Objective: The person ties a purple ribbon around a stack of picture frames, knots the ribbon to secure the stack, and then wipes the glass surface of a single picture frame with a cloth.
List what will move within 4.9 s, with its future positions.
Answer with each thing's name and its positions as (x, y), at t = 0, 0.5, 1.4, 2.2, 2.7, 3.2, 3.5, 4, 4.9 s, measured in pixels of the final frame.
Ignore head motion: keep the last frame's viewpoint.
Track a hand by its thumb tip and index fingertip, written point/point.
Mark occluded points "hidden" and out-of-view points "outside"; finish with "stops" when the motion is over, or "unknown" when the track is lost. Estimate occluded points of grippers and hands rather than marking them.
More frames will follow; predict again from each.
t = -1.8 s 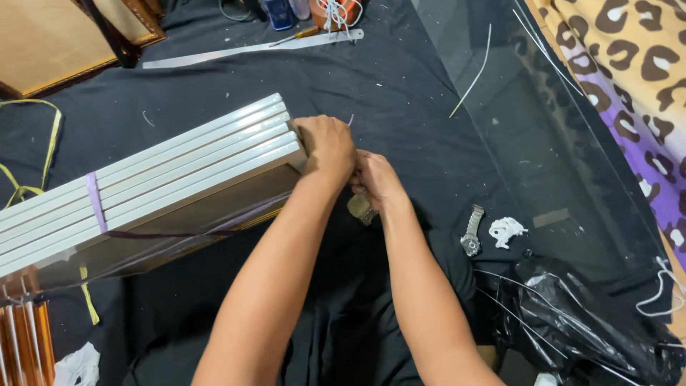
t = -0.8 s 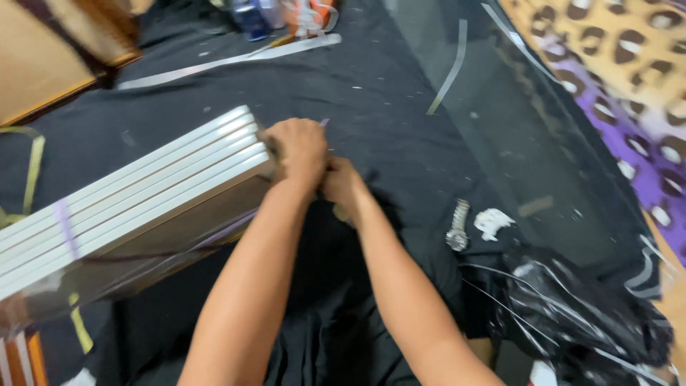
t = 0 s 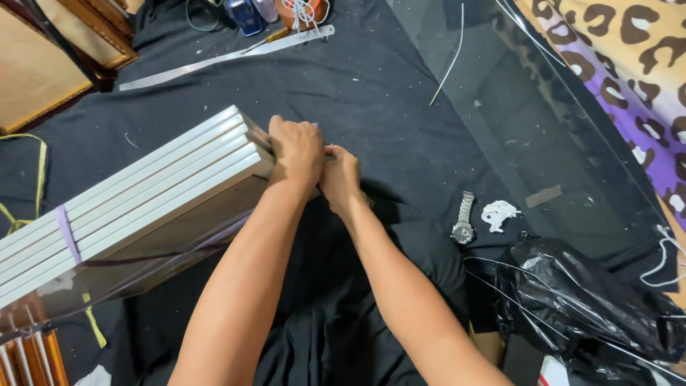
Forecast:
stack of white picture frames tied with purple ribbon: (113, 225) (108, 228) (101, 225) (94, 237) (102, 237) (91, 246) (88, 244) (87, 240) (83, 257)
left hand: (322, 149)/(305, 146) (304, 143)/(303, 143) (289, 138)/(285, 132) (290, 141)/(291, 145) (294, 141)/(291, 133) (281, 133)/(288, 136) (292, 139)/(297, 138) (300, 158)/(288, 151) (287, 150)/(287, 161)
right hand: (319, 163)/(314, 154) (314, 170)/(320, 167) (299, 183)/(298, 183) (304, 178)/(308, 182) (305, 176)/(293, 183) (296, 176)/(294, 191) (300, 178)/(293, 182) (294, 184)/(290, 186) (296, 204)/(303, 212)

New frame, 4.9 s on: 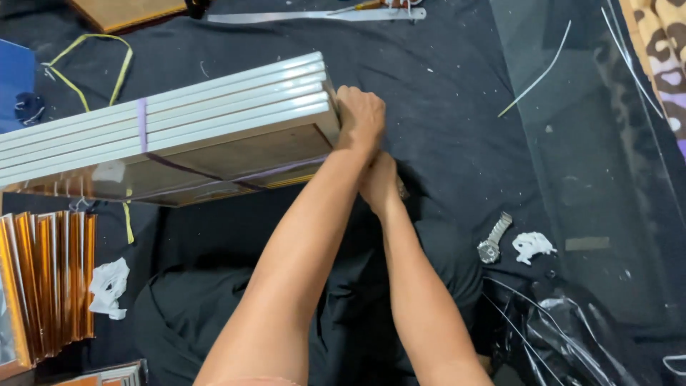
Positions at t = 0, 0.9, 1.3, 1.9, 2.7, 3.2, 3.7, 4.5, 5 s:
stack of white picture frames tied with purple ribbon: (163, 145) (169, 137) (161, 137) (175, 136) (204, 127) (202, 126) (202, 124) (195, 119) (207, 113)
left hand: (368, 107)/(363, 117) (372, 123)/(367, 125) (370, 119)/(365, 125) (374, 120)/(367, 129) (380, 123)/(370, 133) (378, 121)/(371, 133) (377, 121)/(372, 133) (386, 113)/(372, 102) (381, 101)/(367, 98)
right hand: (356, 163)/(360, 174) (360, 150)/(361, 158) (364, 164)/(364, 160) (383, 155)/(384, 158) (388, 137)/(387, 127) (381, 144)/(375, 144) (393, 139)/(393, 144) (377, 143)/(379, 149) (376, 136)/(378, 151)

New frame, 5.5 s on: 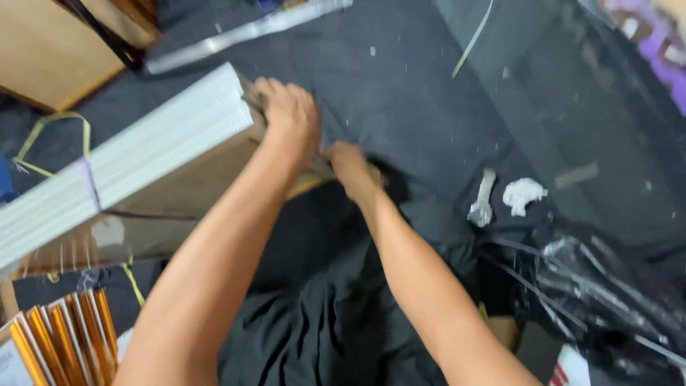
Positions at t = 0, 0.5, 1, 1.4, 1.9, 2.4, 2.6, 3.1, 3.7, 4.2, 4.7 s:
stack of white picture frames tied with purple ribbon: (129, 188) (138, 193) (142, 206) (134, 211) (138, 218) (186, 205) (166, 214) (163, 220) (162, 196) (194, 180) (178, 190)
left hand: (304, 113)/(290, 106) (324, 96)/(328, 99) outside (54, 304)/(65, 272) outside/(49, 366) (136, 363)/(144, 336) (112, 303)/(127, 275) (89, 281)/(110, 258) (34, 296)/(102, 264) (87, 253)/(149, 247) (79, 274)/(131, 251)
right hand: (334, 153)/(333, 158) (294, 153)/(289, 117) (279, 173)/(272, 134) (300, 122)/(282, 107) (246, 138)/(253, 112) (252, 137)/(261, 110) (314, 129)/(325, 101) (301, 94)/(306, 78) (262, 66)/(262, 78) (250, 76)/(266, 88) (226, 92)/(263, 94)

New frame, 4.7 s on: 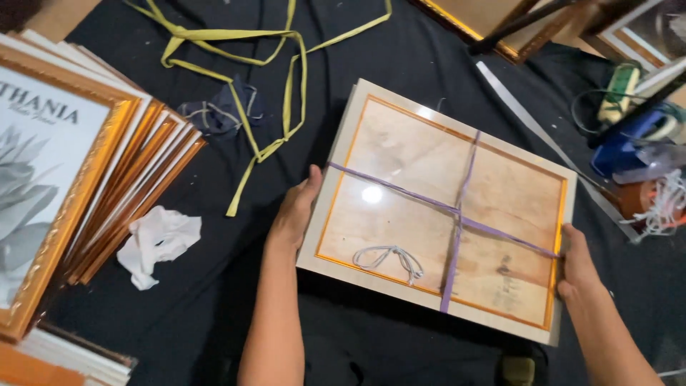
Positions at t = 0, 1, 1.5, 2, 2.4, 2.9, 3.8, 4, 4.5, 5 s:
stack of white picture frames tied with purple ribbon: (445, 212) (437, 186) (445, 190) (448, 186) (450, 183) (448, 161) (425, 114) (428, 115) (427, 111) (441, 133)
left hand: (316, 170)/(334, 180) (320, 180)/(326, 162) (315, 180)/(322, 166) (286, 175)/(315, 159) (302, 169)/(315, 186) (293, 167)/(300, 186) (347, 189)/(334, 190) (395, 208)/(399, 203) (445, 228)/(440, 215) (482, 345)/(478, 291)
right hand: (569, 224)/(555, 238) (568, 198)/(541, 220) (462, 293)/(407, 286) (445, 273)/(443, 251) (446, 269)/(443, 243) (435, 230)/(432, 211) (430, 200)/(401, 207) (492, 255)/(472, 249) (505, 262)/(481, 242) outside/(533, 356)

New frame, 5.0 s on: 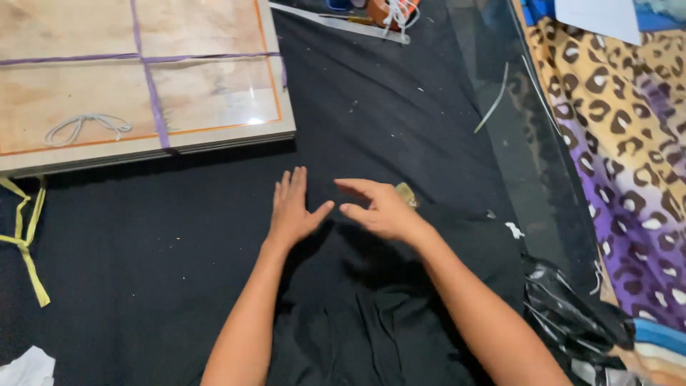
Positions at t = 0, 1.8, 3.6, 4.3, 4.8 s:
gold picture frame with Thania flower insert: outside outside outside (330, 223) (306, 224)
left hand: (332, 205)/(303, 169) (439, 298)/(397, 277) outside (280, 264)/(261, 257) (249, 253)/(234, 260)
right hand: (346, 210)/(339, 184) (442, 281)/(434, 241) (405, 213)/(408, 198) (392, 196)/(389, 190) (366, 195)/(366, 187)

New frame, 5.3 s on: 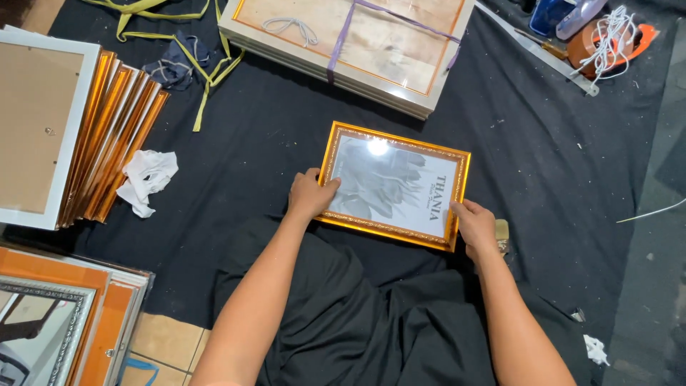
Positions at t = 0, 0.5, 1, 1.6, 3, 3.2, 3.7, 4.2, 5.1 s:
gold picture frame with Thania flower insert: (392, 186) (394, 182) (394, 187) (386, 171) stops
dark blue cloth with white stitching: (179, 64) (179, 64) (179, 64) (179, 64) (424, 236) (438, 249) (418, 209) (406, 184) (457, 126)
left hand: (339, 182)/(320, 175) (340, 183)/(323, 174) (341, 186)/(321, 176) (235, 109)/(224, 102) (397, 216)/(410, 193) (381, 207)/(381, 174) (344, 172)/(342, 167) (339, 164)/(335, 161) (355, 181)/(345, 161)
right hand: (455, 202)/(464, 201) (448, 202)/(462, 200) (457, 204)/(465, 203) (443, 201)/(468, 193) (481, 193)/(450, 183) (461, 227)/(456, 208) (381, 221)/(409, 203) (405, 209)/(413, 207) (463, 151)/(470, 145)

